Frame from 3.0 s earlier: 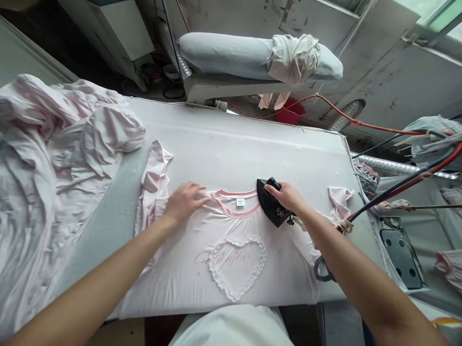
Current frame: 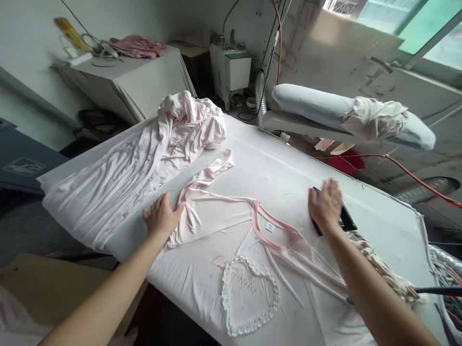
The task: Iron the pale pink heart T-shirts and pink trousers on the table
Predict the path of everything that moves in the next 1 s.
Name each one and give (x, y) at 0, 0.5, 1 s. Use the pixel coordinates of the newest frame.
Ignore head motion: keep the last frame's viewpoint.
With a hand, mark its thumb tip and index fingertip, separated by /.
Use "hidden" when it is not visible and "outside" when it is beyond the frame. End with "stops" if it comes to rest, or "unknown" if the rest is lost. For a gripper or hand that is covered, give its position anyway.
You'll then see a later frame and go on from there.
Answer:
black steam iron: (332, 213) (275, 229) (247, 218)
pale pink heart T-shirt: (249, 264) (246, 263) (240, 261)
left hand: (185, 202)/(177, 193) (209, 191)/(203, 191) (171, 241)/(164, 250)
right hand: (304, 191)/(315, 182) (264, 217)/(271, 221) (239, 224)/(250, 219)

